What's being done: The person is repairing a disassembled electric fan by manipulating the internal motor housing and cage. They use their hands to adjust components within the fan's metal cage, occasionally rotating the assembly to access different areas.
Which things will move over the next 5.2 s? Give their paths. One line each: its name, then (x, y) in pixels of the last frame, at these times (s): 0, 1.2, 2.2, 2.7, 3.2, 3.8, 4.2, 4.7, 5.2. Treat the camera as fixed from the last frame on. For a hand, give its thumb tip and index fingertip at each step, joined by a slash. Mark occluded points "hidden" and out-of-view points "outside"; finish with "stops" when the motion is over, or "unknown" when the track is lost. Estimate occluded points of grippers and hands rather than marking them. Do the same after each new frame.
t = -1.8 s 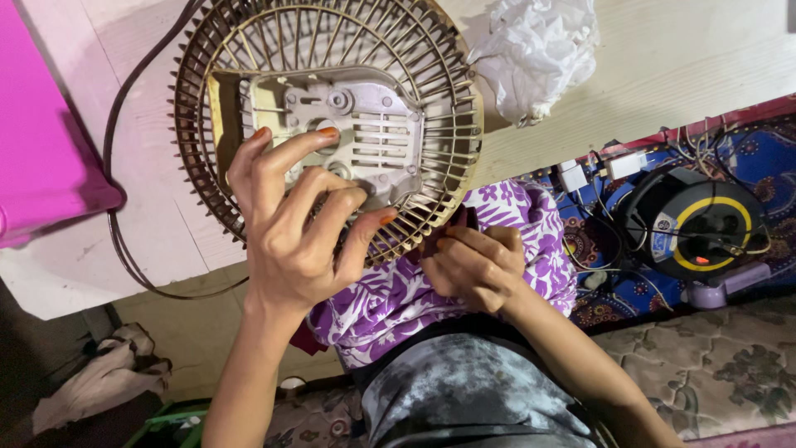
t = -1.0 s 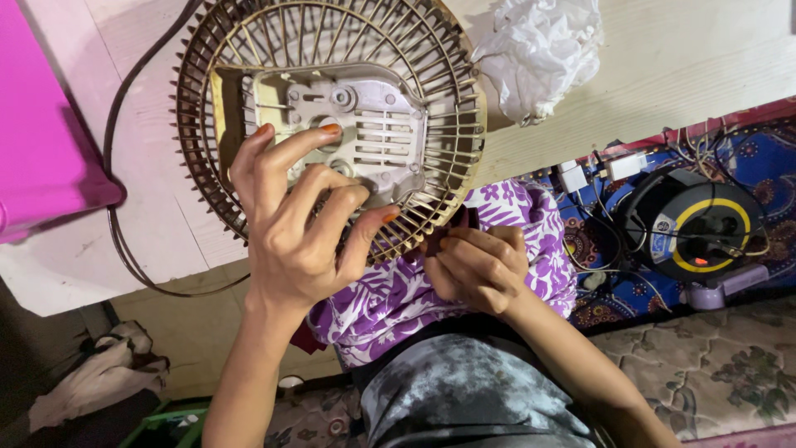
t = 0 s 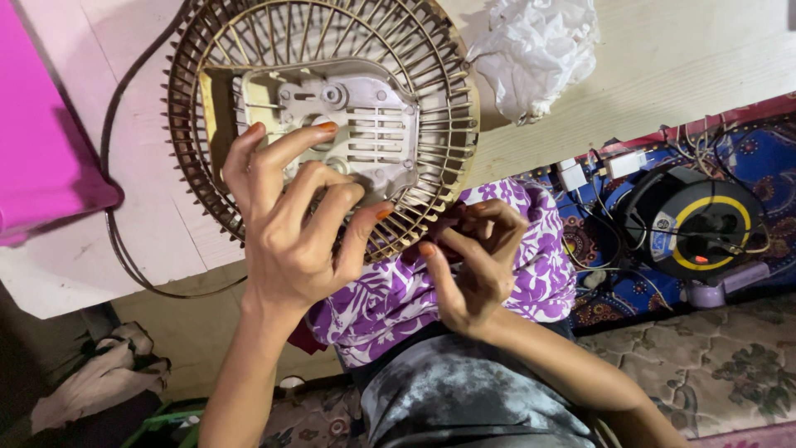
right hand: (423, 244)/(439, 230) (405, 246)/(436, 242) (397, 242)/(436, 228) (402, 246)/(444, 238) (409, 241)/(431, 252) (409, 240)/(441, 244) (410, 239)/(446, 243) (414, 236)/(442, 239) (410, 241)/(446, 243)

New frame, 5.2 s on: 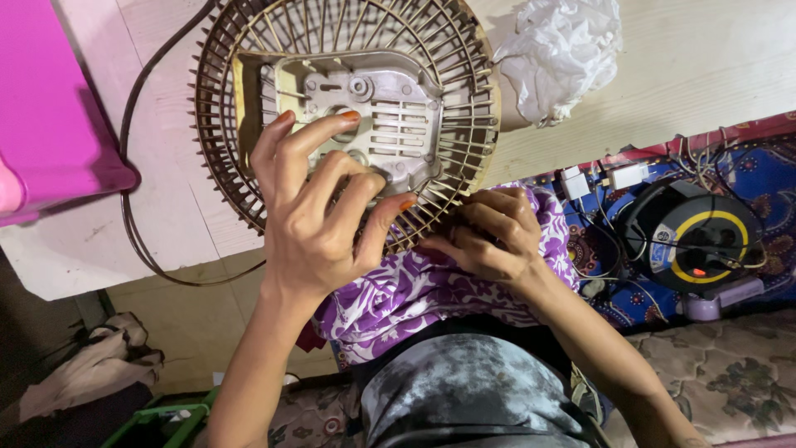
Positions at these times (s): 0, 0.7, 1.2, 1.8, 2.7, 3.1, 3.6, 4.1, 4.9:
fan cage with motor housing: (346, 107) (345, 107) (350, 108) (350, 101) (317, 118) (323, 122) (311, 113) (313, 112) (326, 115)
maroon cloth: (446, 228) (450, 239) (456, 233) (443, 233) (480, 214) (473, 224) stops
left hand: (414, 193)/(377, 190) (414, 193)/(374, 191) (405, 195)/(381, 195) (411, 186)/(378, 185) (442, 121)/(398, 95) (433, 126)/(407, 102) (429, 133)/(404, 111) (428, 131)/(399, 114) (426, 135)/(405, 116)
right hand: (421, 237)/(459, 238) (432, 236)/(462, 221) (444, 237)/(464, 235) (451, 226)/(464, 229) (499, 183)/(508, 180) (483, 176)/(498, 115) (478, 179)/(472, 119) (480, 189)/(481, 131) (478, 182)/(481, 152)

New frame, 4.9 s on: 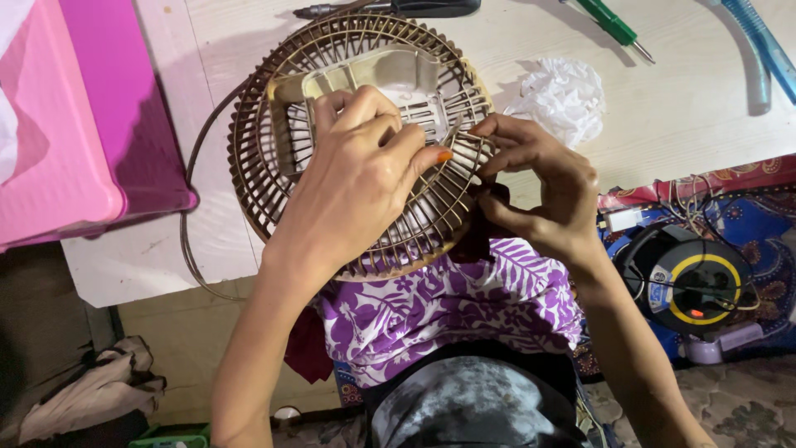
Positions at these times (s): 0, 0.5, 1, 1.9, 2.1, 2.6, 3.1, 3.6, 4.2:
left hand: (442, 157)/(424, 144) (431, 137)/(422, 125) (428, 145)/(421, 135) (426, 174)/(408, 164) (428, 176)/(408, 166) (429, 185)/(401, 179) stops
right hand: (483, 200)/(486, 173) (517, 202)/(520, 195) (498, 205)/(506, 192) (460, 198)/(469, 145) (456, 202)/(465, 151) (468, 216)/(465, 151) (466, 204)/(467, 159) (466, 207)/(471, 148) (466, 205)/(465, 155)

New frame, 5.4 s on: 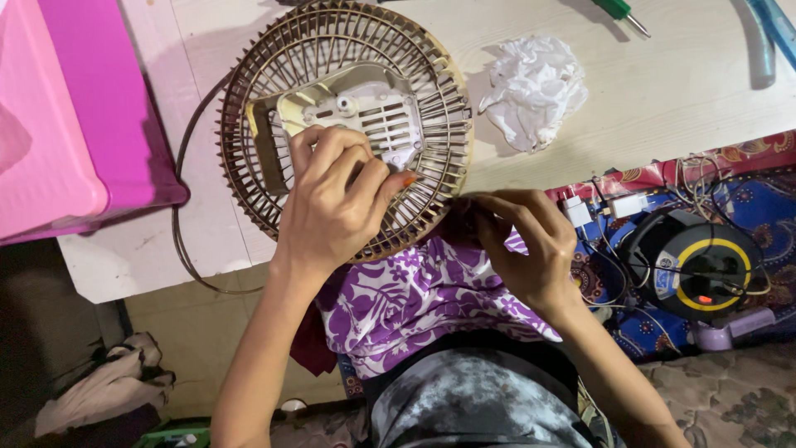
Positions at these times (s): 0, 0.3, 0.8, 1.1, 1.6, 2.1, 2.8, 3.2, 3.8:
fan cage with motor housing: (345, 128) (345, 130) (346, 140) (348, 142) (343, 127) (347, 130) (355, 125) (368, 123) (366, 123)
maroon cloth: (463, 224) (464, 226) (474, 247) (489, 244) (477, 243) (469, 244) (493, 234) (483, 247) (456, 242)
left hand: (410, 179)/(382, 179) (408, 179)/(379, 179) (408, 138)/(395, 126) (416, 145)/(403, 134) (416, 173)/(395, 164) (413, 173)/(392, 164) (409, 200)/(378, 192) (410, 214)/(378, 200) (418, 213)/(390, 194)
right hand: (481, 216)/(480, 193) (488, 237)/(487, 221) (495, 222)/(505, 204) (475, 215)/(475, 186) (448, 213)/(440, 152) (442, 204)/(440, 157) (512, 240)/(555, 234) (510, 316)/(496, 307) (429, 259)/(450, 240)

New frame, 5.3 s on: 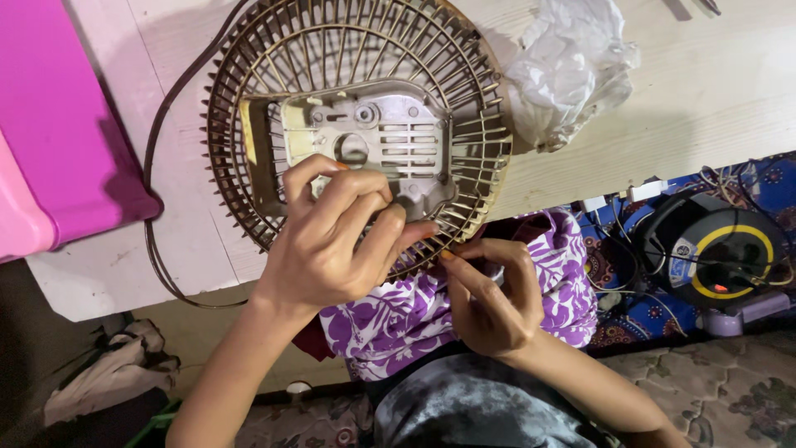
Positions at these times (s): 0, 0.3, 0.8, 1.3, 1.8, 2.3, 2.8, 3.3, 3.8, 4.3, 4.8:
maroon cloth: (488, 236) (482, 239) (484, 237) (489, 239) (492, 246) (507, 238) (509, 233) (442, 267) (442, 264) (443, 256) (437, 267)
left hand: (435, 228)/(398, 216) (433, 229)/(396, 217) (435, 227)/(395, 215) (437, 228)/(395, 217) (433, 227)/(395, 224) (435, 225)/(391, 217) (432, 230)/(393, 214) (430, 219)/(389, 202) (431, 219)/(390, 204) stops
right hand: (461, 263)/(454, 252) (460, 260)/(466, 255) (451, 264)/(455, 253) (451, 264)/(470, 263) (464, 258)/(470, 261) (462, 256)/(482, 252) (459, 259)/(469, 247) (445, 269)/(456, 253) (445, 265)/(457, 246) (414, 289)/(419, 265) (455, 263)/(467, 244)

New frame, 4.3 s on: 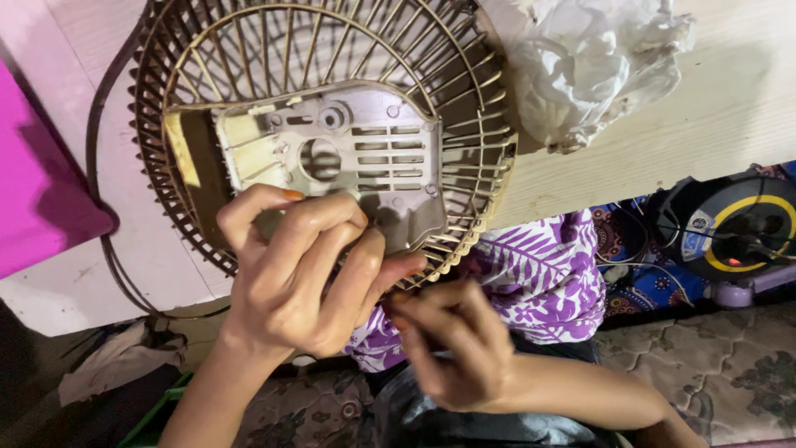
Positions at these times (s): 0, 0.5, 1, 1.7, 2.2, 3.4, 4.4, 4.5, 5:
fan cage with motor housing: (323, 139) (322, 146) (317, 145) (316, 150) (314, 149) (315, 152) (308, 151) stops
maroon cloth: (438, 281) (431, 294) (419, 296) (424, 298) (412, 307) (434, 287) stops
right hand: (405, 316)/(409, 297) (452, 286)/(465, 271) (435, 284)/(460, 278) (440, 281)/(446, 269) (440, 285)/(443, 274) (449, 283)/(460, 274) (446, 275)/(451, 273) stops

